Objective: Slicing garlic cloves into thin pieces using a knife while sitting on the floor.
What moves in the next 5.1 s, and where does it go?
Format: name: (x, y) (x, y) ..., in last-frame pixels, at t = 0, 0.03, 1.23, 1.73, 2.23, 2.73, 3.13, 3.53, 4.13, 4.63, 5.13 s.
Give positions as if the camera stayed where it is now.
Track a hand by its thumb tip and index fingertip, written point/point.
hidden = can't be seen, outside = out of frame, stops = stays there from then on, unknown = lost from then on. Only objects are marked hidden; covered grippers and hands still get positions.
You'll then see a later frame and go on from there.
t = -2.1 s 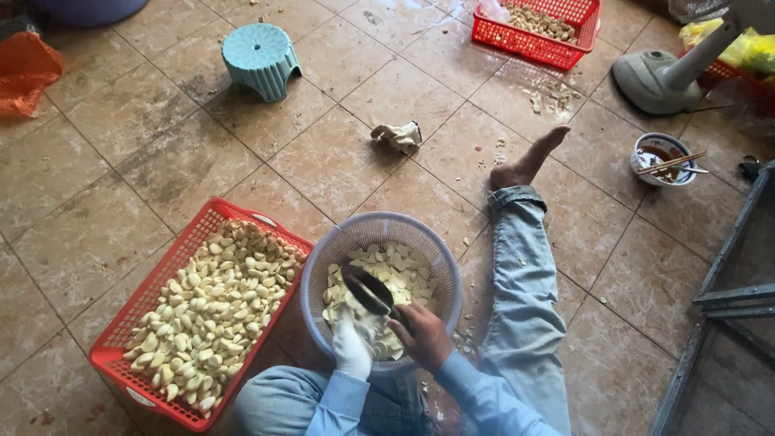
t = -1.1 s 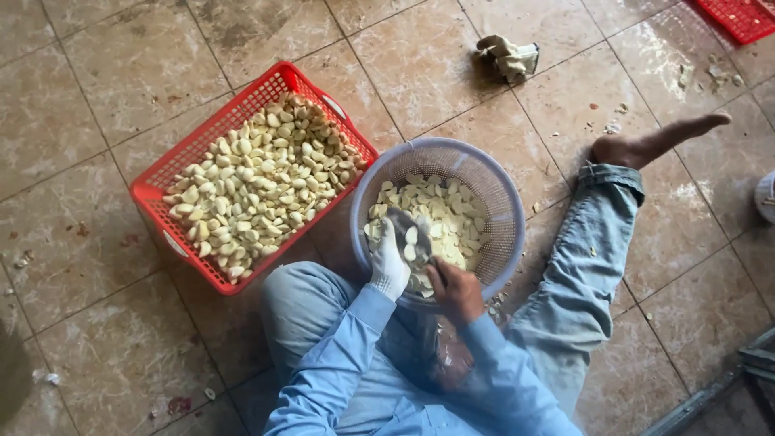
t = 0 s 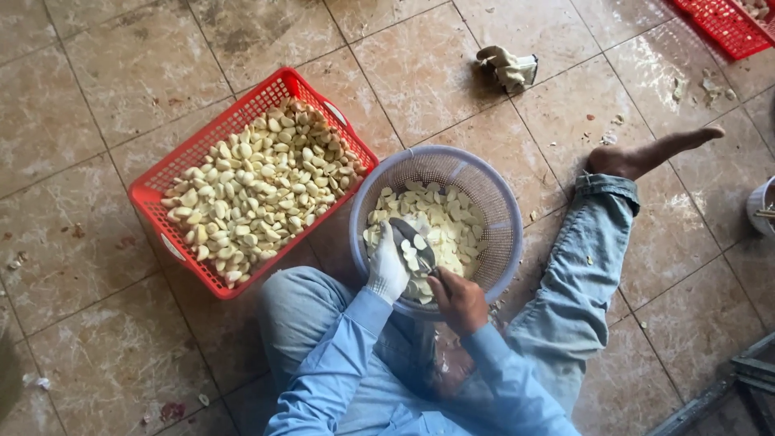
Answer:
black slicing knife with wooden handle: (414, 248) (414, 248) (417, 259) (422, 247) (423, 245) (440, 235) (441, 241) (460, 235) (468, 240) (435, 231) (430, 224)
peeled garlic clove: hidden hidden hidden hidden hidden hidden hidden hidden hidden (436, 267) (426, 254)
left hand: (379, 215)/(395, 230) (380, 219)/(399, 228) (366, 213)/(415, 208) (407, 235)/(408, 237) (408, 233)/(407, 230) (438, 264)/(429, 253) (430, 263)/(426, 245) (339, 184)/(341, 177) (306, 154)/(303, 139) (435, 271)/(446, 264) (426, 257)/(434, 245)
right hand: (427, 281)/(434, 270) (428, 277)/(435, 267) (435, 293)/(439, 282) (439, 279)/(445, 268) (437, 277)/(445, 264) (454, 271)/(464, 256) (457, 277)/(466, 262) (470, 275)/(482, 257) (474, 278)/(489, 262) (436, 288)/(442, 264) (439, 275)/(445, 253)

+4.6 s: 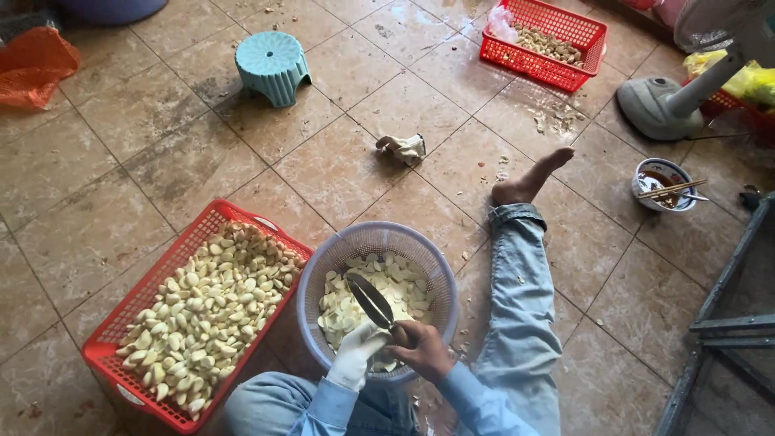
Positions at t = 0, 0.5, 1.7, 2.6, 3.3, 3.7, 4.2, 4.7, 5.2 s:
black slicing knife with wooden handle: (372, 302) (365, 296) (361, 314) (366, 304) (357, 327) (359, 323) (365, 303) (365, 301) (390, 317)
left hand: (382, 338)/(391, 328) (376, 329)/(380, 316) (342, 318)/(347, 309) (339, 313)/(356, 308) (329, 287)/(349, 300) (327, 292)/(346, 303) (334, 308)/(351, 306) (327, 300)/(351, 299) (388, 323)/(389, 296)
right hand: (388, 354)/(387, 329) (388, 341)/(387, 318) (383, 340)/(381, 329) (387, 330)/(387, 318) (381, 352)/(382, 338) (380, 347)/(381, 336) (385, 334)/(389, 322) (385, 331)/(389, 317) (400, 334)/(402, 317)

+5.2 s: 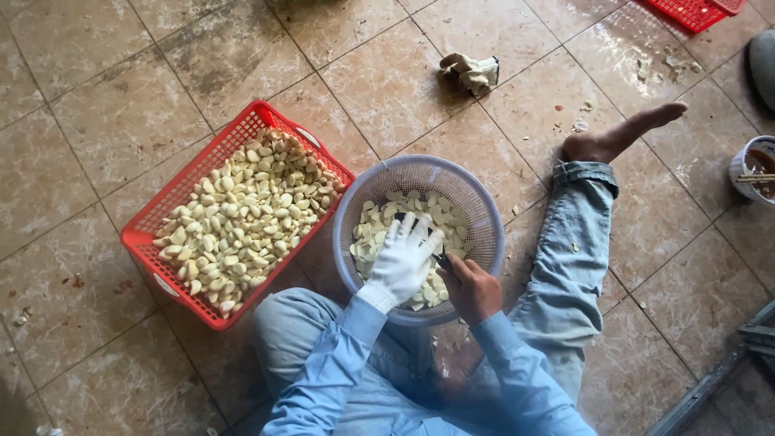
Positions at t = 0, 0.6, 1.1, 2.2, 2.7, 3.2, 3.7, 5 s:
black slicing knife with wooden handle: (434, 252) (447, 233) (453, 235) (447, 250) (447, 249) (453, 245) (423, 245) (409, 258)
left hand: (431, 258)/(439, 231) (414, 283)/(415, 272) (311, 164)/(299, 163) (440, 310)/(447, 294) (422, 334)/(431, 316) (425, 334)/(424, 312) (402, 265)/(416, 262) (397, 249)/(385, 242)
right hand: (441, 271)/(447, 254) (461, 270)/(469, 251) (468, 275)/(477, 254) (438, 294)/(442, 281) (441, 306)/(443, 288) (449, 304)/(452, 280) (436, 288)/(440, 274) (425, 289)/(430, 280)

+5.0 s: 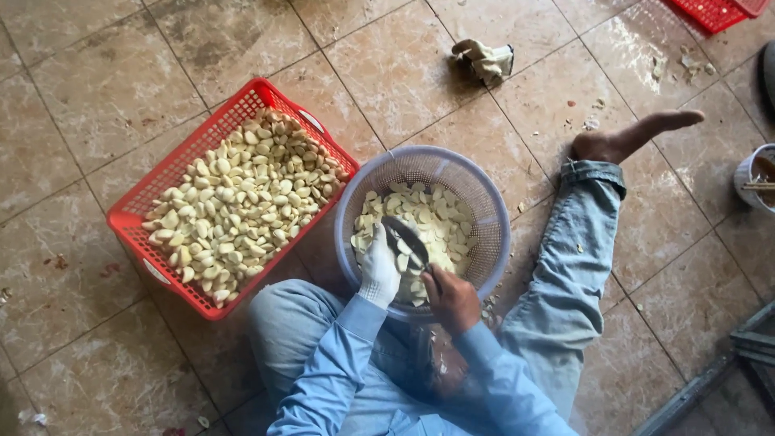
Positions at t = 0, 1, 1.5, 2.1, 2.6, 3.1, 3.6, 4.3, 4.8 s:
black slicing knife with wooden handle: (407, 243) (492, 229) (488, 231) (460, 247) (452, 213) (417, 253) (424, 236) (427, 229) (431, 227)
left hand: (395, 234)/(383, 226) (460, 205)/(460, 195) (464, 191)/(454, 192) (428, 267)/(435, 254) (423, 247)/(437, 237) (368, 227)/(403, 221) (396, 233)/(407, 241) (416, 255)/(413, 239) (387, 225)/(417, 225)
right hand: (421, 276)/(426, 267) (497, 267)/(504, 260) (495, 269)/(499, 259) (450, 266)/(452, 253) (442, 263)/(453, 241) (442, 283)/(445, 272) (436, 274)/(442, 261) (437, 265)/(444, 257) (444, 262)/(452, 251)

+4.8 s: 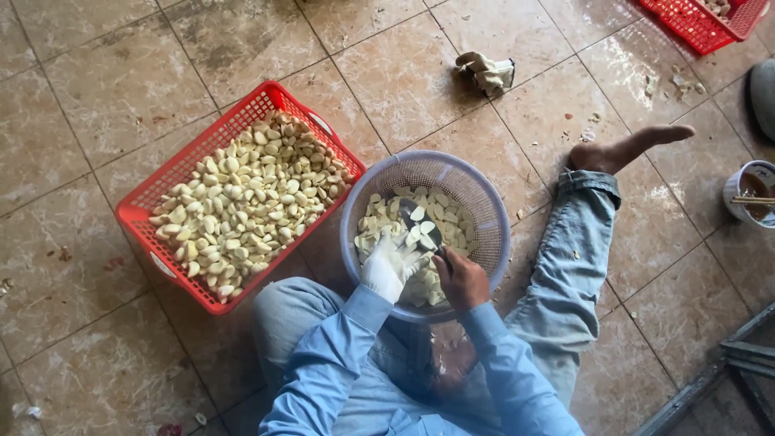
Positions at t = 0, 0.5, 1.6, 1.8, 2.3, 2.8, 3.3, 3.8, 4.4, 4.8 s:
black slicing knife with wooden handle: (421, 226) (440, 229) (453, 227) (453, 224) (445, 224) (458, 222) (421, 244) (411, 259) (413, 247) (417, 240)
left hand: (379, 223)/(408, 225) (435, 255)/(439, 223) (311, 157)/(308, 157) (308, 161)/(305, 154) (431, 286)/(432, 265) (430, 283)/(427, 258) (374, 250)/(392, 247) (387, 265)/(382, 245) (392, 261)/(383, 236) (381, 244)/(395, 244)
right hand: (434, 260)/(441, 251) (444, 265)/(455, 248) (462, 268)/(473, 250) (462, 265)/(473, 248) (436, 272)/(440, 258) (440, 277)/(447, 257) (437, 283)/(442, 264) (433, 292)/(435, 274) (429, 277)/(429, 266) (429, 277)/(433, 265)

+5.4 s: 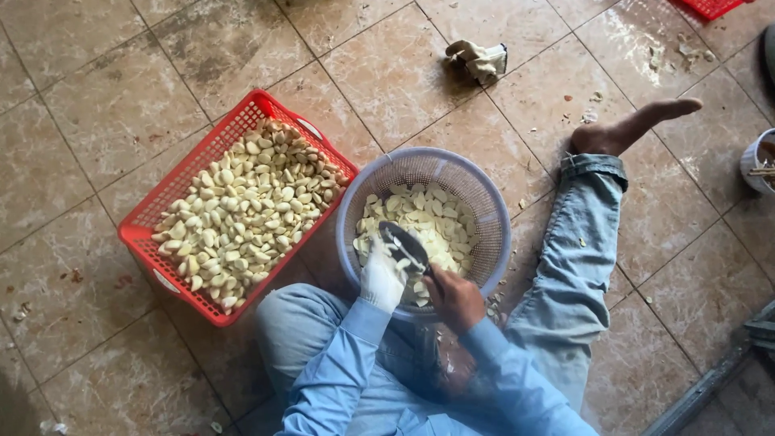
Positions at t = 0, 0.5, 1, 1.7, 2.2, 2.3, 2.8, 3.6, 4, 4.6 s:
black slicing knife with wooden handle: (406, 248) (413, 232) (408, 253) (430, 247) (437, 242) (443, 241) (456, 238) (458, 236) (460, 234) (461, 228)
left hand: (374, 227)/(394, 236) (370, 230)/(396, 234) (374, 231)/(394, 235) (435, 258)/(424, 227) (438, 272)/(441, 243) (431, 289)/(425, 276) (309, 171)/(306, 160) (297, 190)/(293, 184) (266, 189)/(268, 182) (237, 189)/(234, 178)
right hand: (423, 280)/(427, 266) (430, 265)/(435, 250) (428, 286)/(432, 269) (443, 276)/(446, 260) (454, 279)/(461, 261) (457, 279)/(465, 261) (471, 279)/(480, 258) (472, 277)/(482, 256) (473, 276)/(483, 255) (474, 270)/(483, 250)

